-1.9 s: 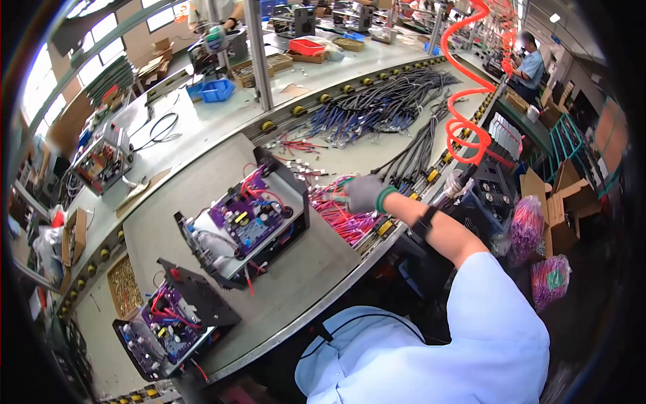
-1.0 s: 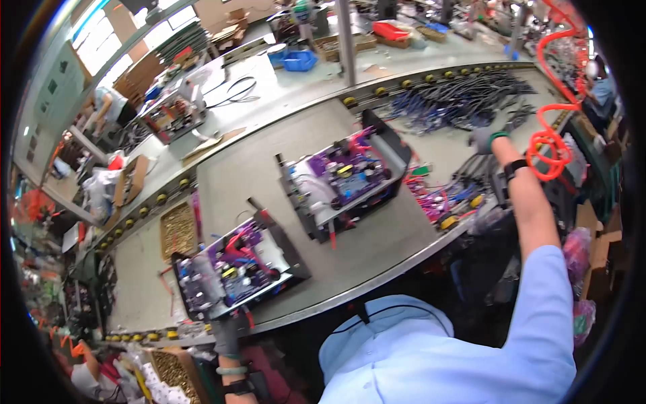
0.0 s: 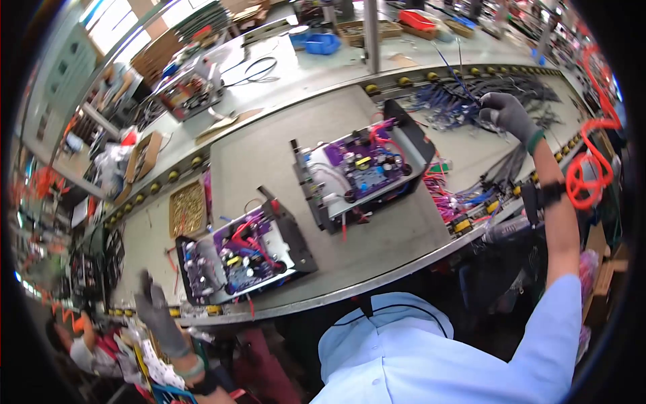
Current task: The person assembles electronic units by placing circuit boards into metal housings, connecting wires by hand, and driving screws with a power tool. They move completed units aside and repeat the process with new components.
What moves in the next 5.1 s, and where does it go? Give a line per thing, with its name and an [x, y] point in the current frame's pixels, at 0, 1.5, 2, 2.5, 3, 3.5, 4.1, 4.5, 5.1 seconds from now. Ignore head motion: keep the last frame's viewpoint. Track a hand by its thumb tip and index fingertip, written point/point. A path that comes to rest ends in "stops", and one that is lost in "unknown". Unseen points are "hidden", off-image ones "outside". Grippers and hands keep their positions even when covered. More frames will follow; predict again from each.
black power cord with blue leads: [490, 106] [312, 239] [312, 238] [315, 234] [302, 241] [314, 234] [321, 242] stops
left hand: [153, 285]/[142, 271] [278, 257]/[272, 254] [276, 263]/[270, 260] [237, 293]/[238, 278] [240, 215]/[244, 213] [250, 238]/[249, 232] [255, 238]/[250, 238] [256, 237]/[254, 236] [252, 231]/[248, 223]
right hand: [482, 116]/[482, 109] [312, 250]/[312, 240] [305, 241]/[307, 235] [312, 218]/[292, 205] [254, 218]/[219, 198] [278, 206]/[256, 182] [282, 210]/[265, 185] [282, 217]/[259, 191] [284, 211]/[260, 197]

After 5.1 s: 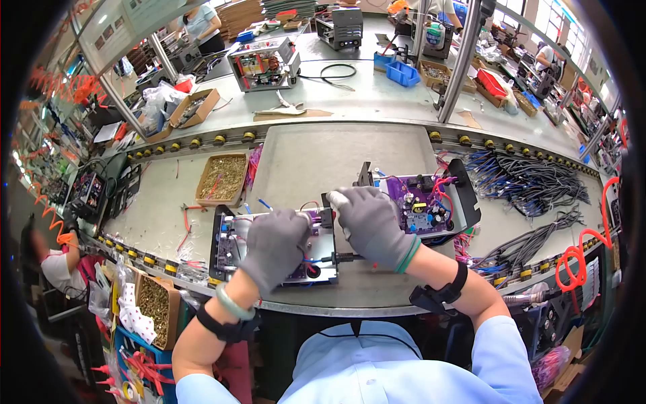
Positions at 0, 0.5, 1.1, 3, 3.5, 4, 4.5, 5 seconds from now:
black power cord with blue leads: [346, 258] [346, 262] [344, 263] [385, 264] stops
black power cord with blue leads: hidden hidden hidden hidden [525, 244] [473, 191] [439, 214] [430, 211]
left hand: [307, 231]/[306, 223] [308, 229]/[309, 221] [313, 233]/[310, 227] [313, 222]/[316, 212] [300, 222]/[300, 215] [299, 214]/[300, 198] [424, 216]/[417, 213] [421, 216]/[418, 211]
right hand: [344, 224]/[330, 205] [347, 222]/[336, 198] [344, 223]/[337, 206] [491, 233]/[488, 236] [500, 259]/[501, 255] [460, 183]/[462, 172] [434, 215]/[437, 205] [433, 217]/[434, 211]

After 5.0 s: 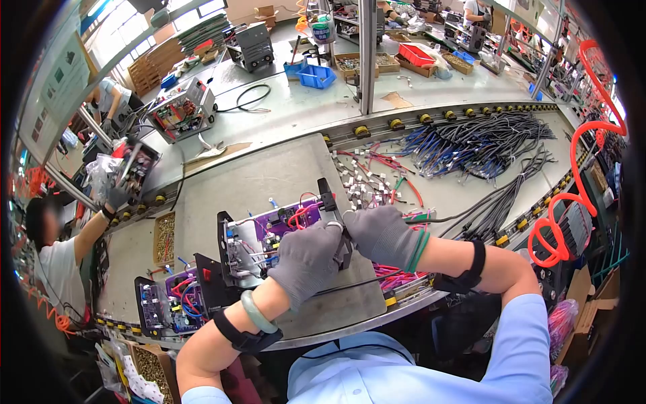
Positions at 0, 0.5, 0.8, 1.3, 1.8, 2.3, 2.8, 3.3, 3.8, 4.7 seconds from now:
black power cord with blue leads: [348, 230] [350, 240] [331, 250] [346, 241] [343, 237] [343, 236] [353, 237] [344, 235] [345, 236] [415, 225]
left hand: [335, 241]/[331, 237] [332, 252]/[334, 247] [296, 253]/[300, 243] [323, 203]/[324, 197] [306, 223]/[304, 218] [311, 218]/[313, 214] [319, 211]/[314, 210] [307, 217]/[304, 217] [309, 215]/[302, 216] [314, 214]/[311, 213]
right hand: [357, 233]/[358, 226] [354, 242]/[350, 233] [337, 229]/[328, 205] [329, 193]/[325, 179] [334, 215]/[335, 199] [328, 220]/[336, 202] [324, 199]/[322, 187] [336, 217]/[335, 188] [332, 217]/[337, 199] [333, 215]/[337, 200]

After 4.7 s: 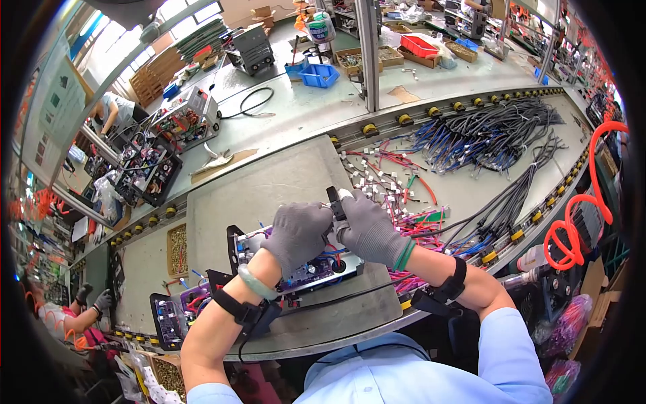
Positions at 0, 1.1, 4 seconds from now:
black metal chassis with purple circuit board: [192, 311] [233, 318] [257, 313]
black metal chassis with purple circuit board: [295, 250] [331, 249] [366, 245]
black power cord with blue leads: [429, 233] [448, 188] [448, 188]
left hand: [324, 224]/[321, 224] [214, 357]/[182, 329] unknown
right hand: [344, 224]/[348, 208] [403, 202]/[387, 174] unknown

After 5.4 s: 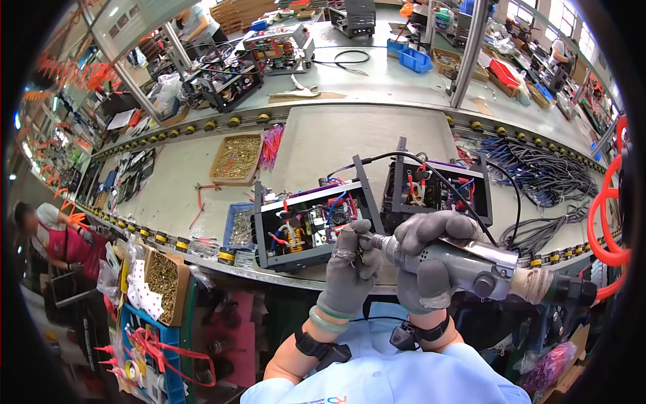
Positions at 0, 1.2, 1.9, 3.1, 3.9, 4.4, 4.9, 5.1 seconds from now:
pneumatic screwdriver with orange coiled hose: [469, 269] [478, 202] [401, 170] [289, 155] [368, 137] [458, 223] [462, 279] [457, 226]
left hand: [343, 230]/[365, 226] [298, 220]/[280, 215] [301, 237]/[291, 232] [292, 236]/[285, 234] [261, 270]/[276, 267] [334, 242]/[358, 250] [330, 228]/[358, 222] [317, 225]/[368, 220]
right hand: [433, 285]/[450, 225] [443, 221]/[452, 148] [344, 190]/[355, 152] [270, 191]/[270, 169] [295, 192]/[292, 148] [425, 246]/[425, 172] [443, 283]/[447, 210] [459, 231]/[455, 162]

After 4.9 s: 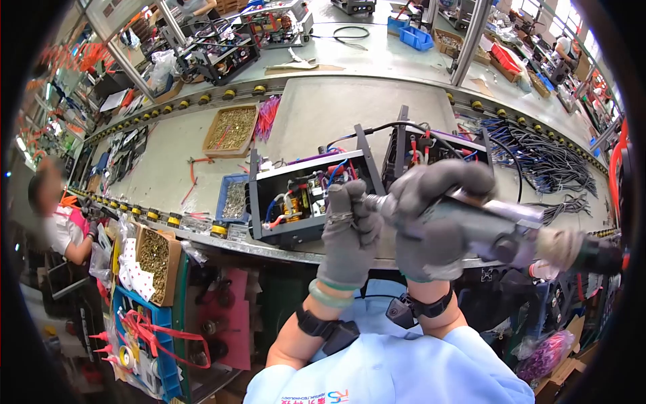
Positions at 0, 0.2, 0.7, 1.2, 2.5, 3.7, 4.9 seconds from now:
pneumatic screwdriver with orange coiled hose: [485, 234] [477, 174] [457, 135] [422, 126] [358, 158] [584, 184] [598, 207]
left hand: [331, 190]/[360, 184] [318, 183]/[372, 181] [290, 217]/[287, 210] [290, 210]/[287, 212] [294, 217]/[296, 219] [438, 163]/[445, 181] [460, 127]/[451, 120]
right hand: [464, 240]/[464, 157] [481, 177]/[471, 106] [447, 132]/[441, 75] [371, 133]/[384, 89] [304, 184]/[313, 150] [568, 183]/[571, 134] [595, 205]/[597, 178]

